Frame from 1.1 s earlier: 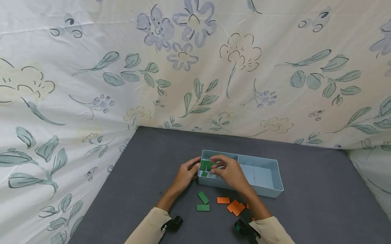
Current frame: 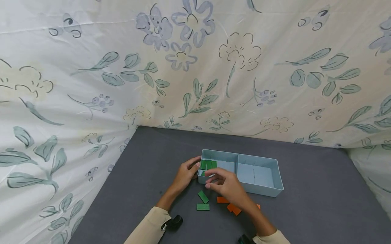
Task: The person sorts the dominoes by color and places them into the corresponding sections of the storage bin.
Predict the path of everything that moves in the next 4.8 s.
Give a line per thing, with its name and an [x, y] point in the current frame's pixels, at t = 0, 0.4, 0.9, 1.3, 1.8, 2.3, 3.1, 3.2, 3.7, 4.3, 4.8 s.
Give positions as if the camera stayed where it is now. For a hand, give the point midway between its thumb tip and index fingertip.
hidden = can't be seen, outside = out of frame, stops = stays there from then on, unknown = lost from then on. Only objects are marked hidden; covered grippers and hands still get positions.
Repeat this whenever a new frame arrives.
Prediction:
right hand: [206, 180] [205, 188] [204, 197] [204, 199] [203, 199] [201, 199] [201, 199] [200, 199] [199, 200] [197, 200] [202, 194]

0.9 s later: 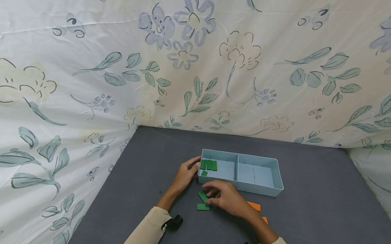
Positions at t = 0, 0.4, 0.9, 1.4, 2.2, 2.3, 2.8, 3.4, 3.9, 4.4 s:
green domino: [203, 197] [203, 197] [202, 197] [201, 198] [201, 197] [201, 197] [202, 198] [200, 198] [203, 192] [208, 182]
right hand: [205, 195] [205, 197] [204, 197] [202, 198] [202, 198] [201, 198] [200, 199] [198, 198] [203, 193] [208, 183]

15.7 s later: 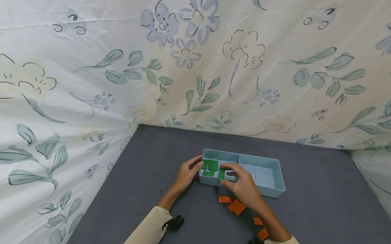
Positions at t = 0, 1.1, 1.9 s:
right hand: [221, 174] [219, 165] [216, 169]

